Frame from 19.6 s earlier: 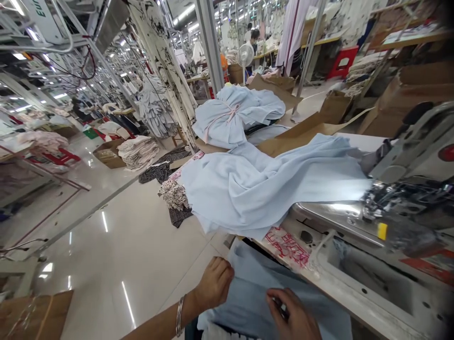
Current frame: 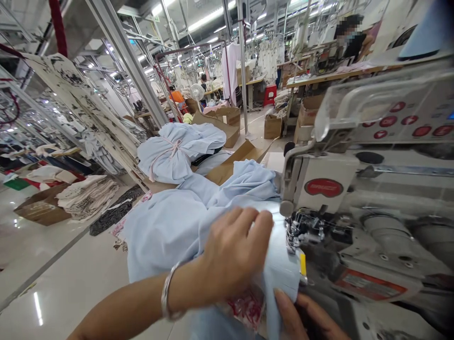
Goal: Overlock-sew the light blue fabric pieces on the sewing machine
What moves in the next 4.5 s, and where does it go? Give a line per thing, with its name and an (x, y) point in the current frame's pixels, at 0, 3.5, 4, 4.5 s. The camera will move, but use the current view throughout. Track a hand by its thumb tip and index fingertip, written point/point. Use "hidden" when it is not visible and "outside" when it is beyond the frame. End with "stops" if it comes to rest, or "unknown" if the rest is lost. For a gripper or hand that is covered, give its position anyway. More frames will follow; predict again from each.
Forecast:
light blue fabric piece: (278, 264) (209, 211) (214, 227) (214, 227)
light blue fabric piece: hidden (215, 338) (215, 338) outside
left hand: (266, 222)/(267, 221) (280, 205)/(281, 195) (202, 322)/(205, 323) outside

